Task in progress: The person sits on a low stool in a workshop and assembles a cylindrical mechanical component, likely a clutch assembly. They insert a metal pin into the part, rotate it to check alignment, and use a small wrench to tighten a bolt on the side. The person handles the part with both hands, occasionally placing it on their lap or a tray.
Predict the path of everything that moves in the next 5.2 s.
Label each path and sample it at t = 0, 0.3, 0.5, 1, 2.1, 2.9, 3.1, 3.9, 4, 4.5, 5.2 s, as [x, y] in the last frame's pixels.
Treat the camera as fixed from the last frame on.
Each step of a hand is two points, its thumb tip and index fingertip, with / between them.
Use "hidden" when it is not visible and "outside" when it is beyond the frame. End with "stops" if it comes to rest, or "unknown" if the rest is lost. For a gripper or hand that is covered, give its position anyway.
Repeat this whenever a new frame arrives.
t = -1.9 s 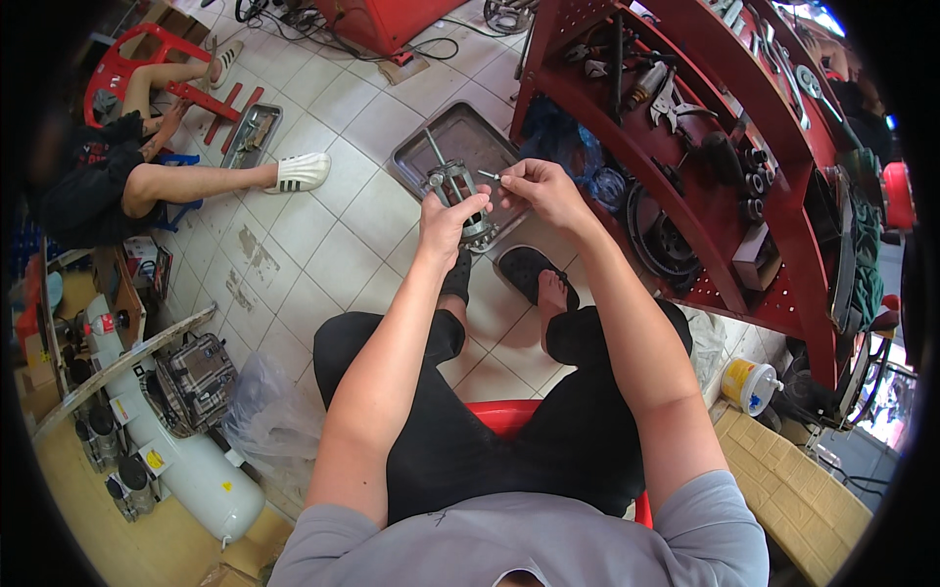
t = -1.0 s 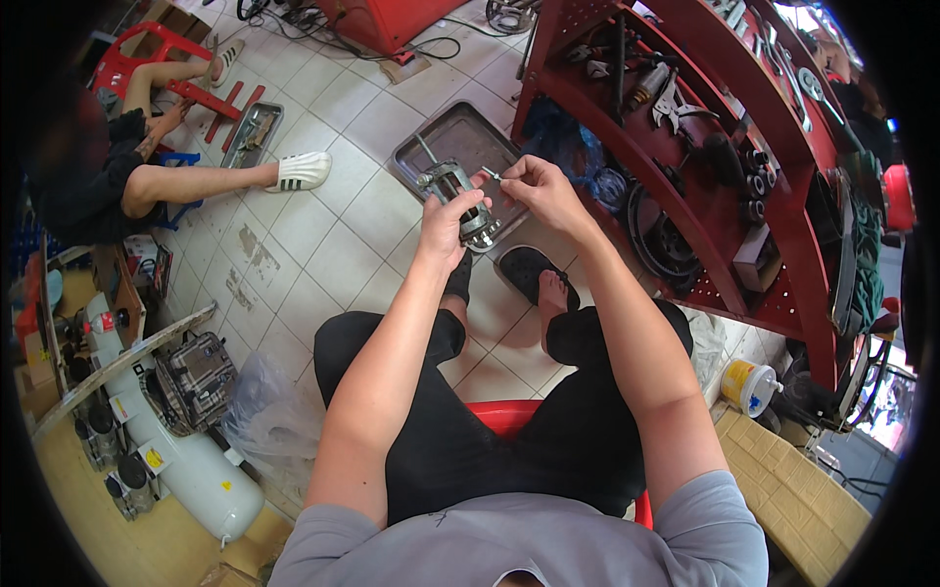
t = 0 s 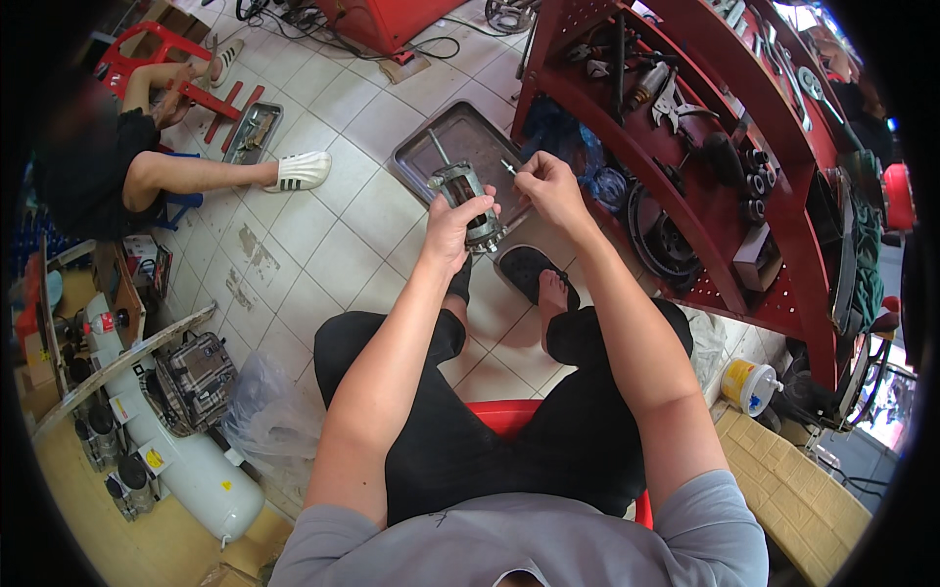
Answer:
small steel bolt: [510, 167] [502, 174] [506, 172] [501, 177] [508, 171] [494, 191] [490, 196] hidden hidden hidden hidden
left hand: [488, 198]/[480, 183] [487, 198]/[482, 183] [486, 198]/[479, 183] [486, 197]/[478, 183] [482, 196]/[474, 184] [483, 190]/[471, 187] [482, 190]/[469, 190] [487, 193]/[472, 192] [486, 194]/[471, 192] [485, 193]/[473, 194] [505, 205]/[502, 199]
right hand: [513, 180]/[521, 181] [511, 183]/[519, 185] [514, 181]/[521, 184] [510, 185]/[517, 187] [514, 181]/[520, 182] [500, 188]/[505, 191] [494, 192]/[499, 206] [493, 194]/[496, 211] [492, 197]/[498, 211] [494, 202]/[502, 205] [509, 182]/[495, 202]

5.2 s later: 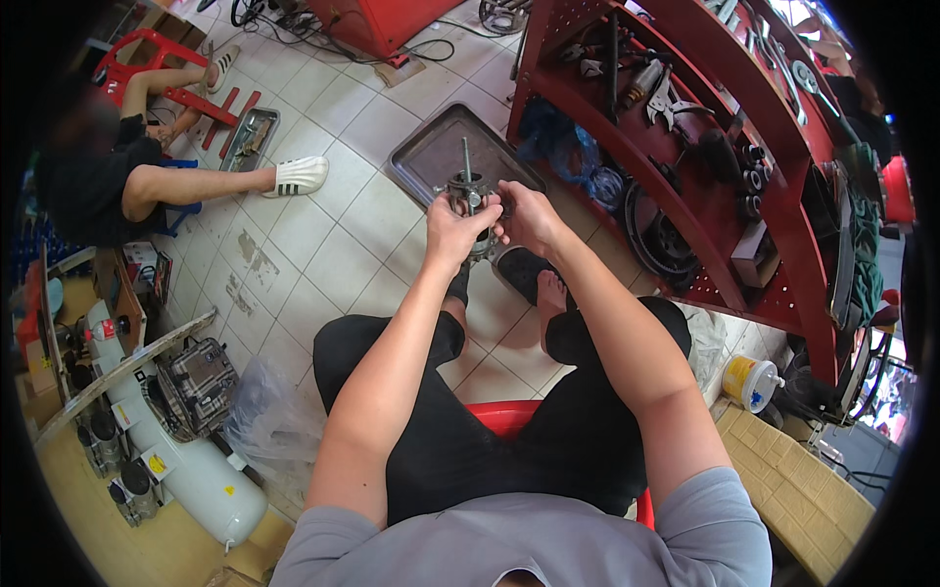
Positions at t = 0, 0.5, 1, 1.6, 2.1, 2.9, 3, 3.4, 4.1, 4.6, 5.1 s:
cylindrical metal puller assembly with threaded rod: [470, 207] [387, 162] [372, 162] [377, 164] [378, 164] [378, 163] [378, 161] [370, 161] [347, 169] [355, 166] [366, 157]
left hand: [500, 207]/[497, 200] [406, 138]/[401, 145] [385, 138]/[385, 148] [390, 140]/[389, 150] [393, 138]/[392, 148] [392, 136]/[393, 147] [393, 134]/[395, 145] [380, 133]/[383, 145] [356, 142]/[358, 152] [366, 147]/[366, 153] [382, 135]/[378, 143]
right hand: [504, 184]/[490, 204] [495, 227]/[494, 232] [492, 228]/[490, 225] [498, 236]/[491, 236] [499, 245]/[494, 245] [494, 245]/[489, 243] [499, 248]/[491, 242] [502, 233]/[495, 226] [452, 245]/[455, 242] [446, 253]/[448, 246] [476, 239]/[483, 235]

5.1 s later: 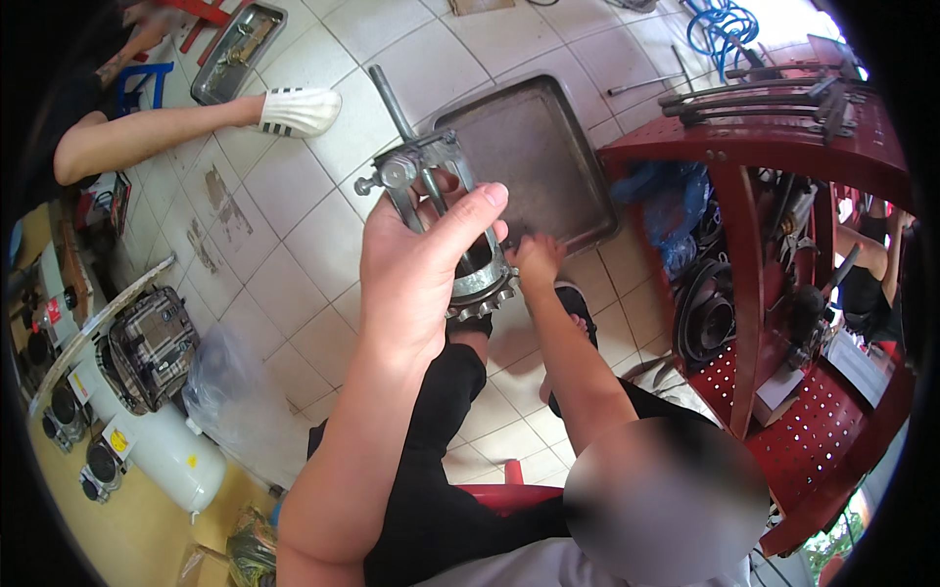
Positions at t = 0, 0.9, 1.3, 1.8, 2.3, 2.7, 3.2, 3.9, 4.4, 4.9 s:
cylindrical metal puller assembly with threaded rod: [444, 220] [630, 416] [602, 478] [561, 502] [566, 487] [561, 486] [565, 478] stops
small steel bolt: hidden hidden hidden [535, 501] hidden hidden hidden hidden [546, 478] hidden
left hand: [493, 188]/[472, 188] [628, 411]/[650, 407] [597, 496]/[613, 465] [534, 508]/[533, 493] [539, 508]/[528, 476] [535, 477]/[526, 444] [542, 492]/[533, 466] [541, 478]/[530, 456] [545, 489]/[534, 468] [539, 469]/[523, 444]
right hand: [513, 251]/[521, 247] [629, 454]/[657, 387] [556, 496]/[600, 453] [530, 518]/[573, 485] [539, 505]/[586, 469] [535, 506]/[582, 467] [534, 497]/[576, 460] [542, 494]/[595, 465] [543, 494]/[597, 466] [543, 485]/[590, 463]

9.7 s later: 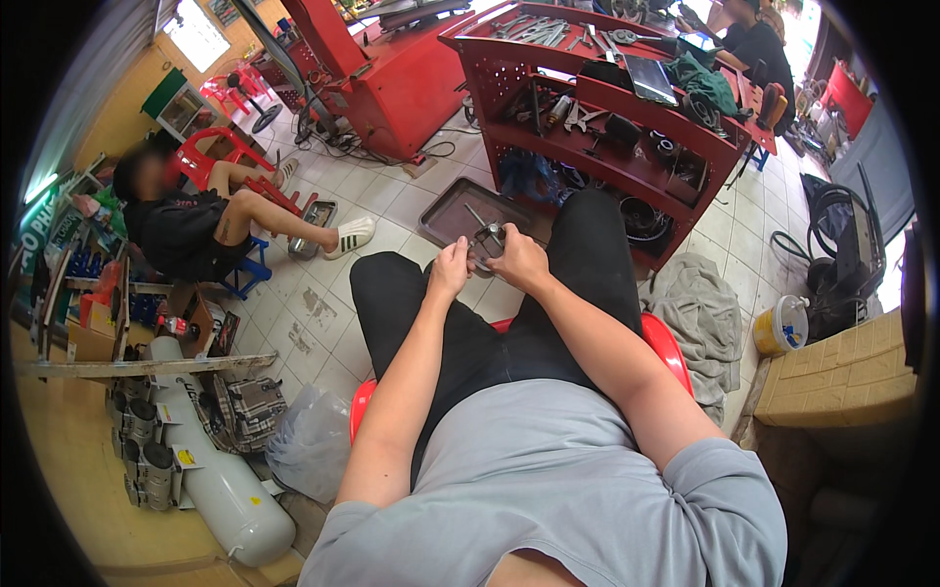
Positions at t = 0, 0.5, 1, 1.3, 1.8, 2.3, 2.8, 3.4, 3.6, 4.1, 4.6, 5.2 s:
cylindrical metal puller assembly with threaded rod: [492, 242] [495, 241] [482, 209] [472, 183] [478, 197] [477, 194] [477, 191] [466, 186] stops
left hand: [467, 241]/[469, 250] [467, 237]/[472, 246] [447, 203]/[462, 220] [454, 187]/[456, 183] [452, 188]/[460, 194] [451, 185]/[454, 190] [448, 185]/[456, 198] [439, 186]/[443, 207] [439, 186]/[443, 206] [437, 182]/[450, 189] stops
right hand: [492, 262]/[508, 238] [495, 261]/[510, 237] [483, 235]/[501, 214] [469, 205]/[490, 186] [471, 191]/[480, 199] [472, 187]/[478, 197] [467, 189]/[471, 193] [467, 185]/[462, 186] [469, 185]/[461, 182] [472, 183]/[463, 177] stops

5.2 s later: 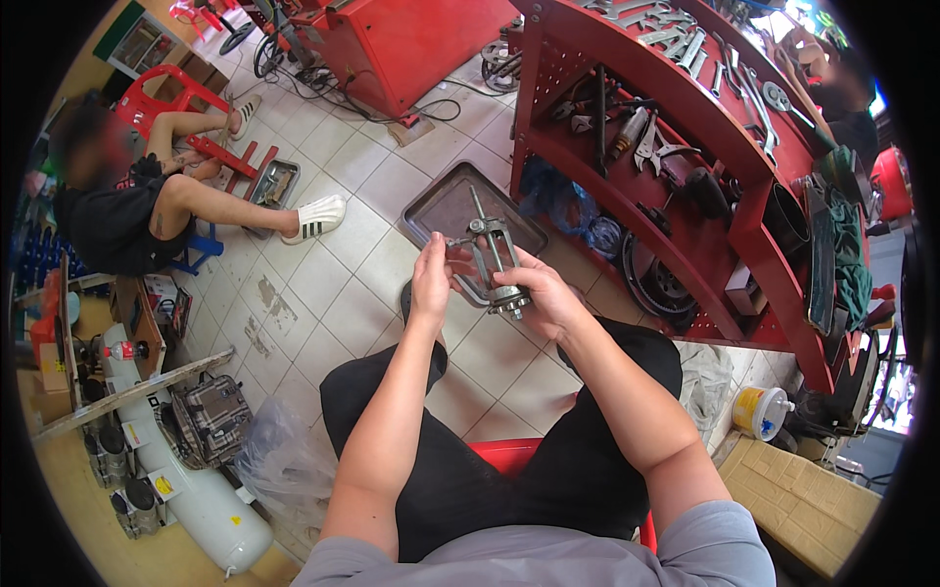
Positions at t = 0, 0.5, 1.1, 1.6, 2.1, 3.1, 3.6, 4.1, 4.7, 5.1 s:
cylindrical metal puller assembly with threaded rod: [496, 264] [495, 264] [495, 263] [495, 264] [499, 263] [494, 265] [492, 268] [481, 279] [472, 286] [467, 285]
small steel bolt: [458, 242] [461, 243] [460, 241] [458, 243] [461, 241] [456, 243] [453, 249] [440, 261] [436, 274] [436, 283]
left hand: [442, 236]/[458, 239] [439, 235]/[454, 239] [442, 236]/[456, 240] [435, 238]/[454, 239] [441, 235]/[458, 244] [438, 234]/[457, 243] [434, 232]/[448, 264] [429, 248]/[454, 248] [435, 252]/[464, 249] [430, 253]/[456, 249]
right hand: [500, 275]/[482, 243] [498, 278]/[481, 246] [499, 277]/[483, 245] [499, 277]/[482, 243] [500, 277]/[484, 242] [498, 280]/[480, 245] [494, 283]/[475, 249] [485, 296]/[468, 263] [479, 306]/[470, 273] [479, 306]/[473, 274]

